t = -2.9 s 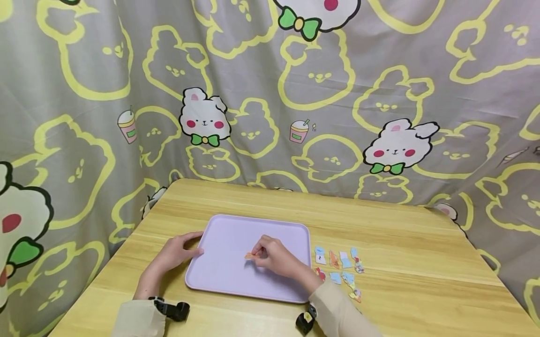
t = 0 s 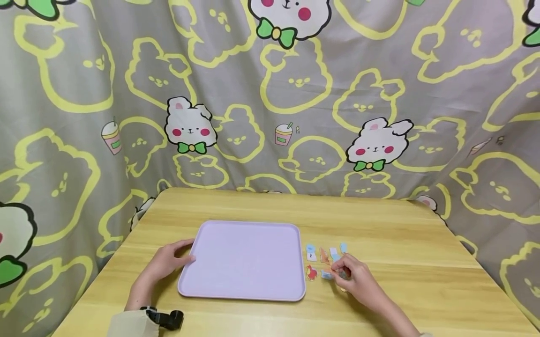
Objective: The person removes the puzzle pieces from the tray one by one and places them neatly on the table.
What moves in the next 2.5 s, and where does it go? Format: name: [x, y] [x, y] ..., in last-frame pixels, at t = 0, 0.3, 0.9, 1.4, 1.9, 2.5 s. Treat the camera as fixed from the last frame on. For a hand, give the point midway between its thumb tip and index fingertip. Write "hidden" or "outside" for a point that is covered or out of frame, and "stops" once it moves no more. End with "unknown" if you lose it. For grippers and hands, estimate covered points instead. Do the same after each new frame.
small orange puzzle piece: [328, 270] [334, 270] [344, 270] [350, 272] [352, 275] hidden
right hand: [333, 275] [340, 276] [350, 279] [358, 281] [364, 282] unknown

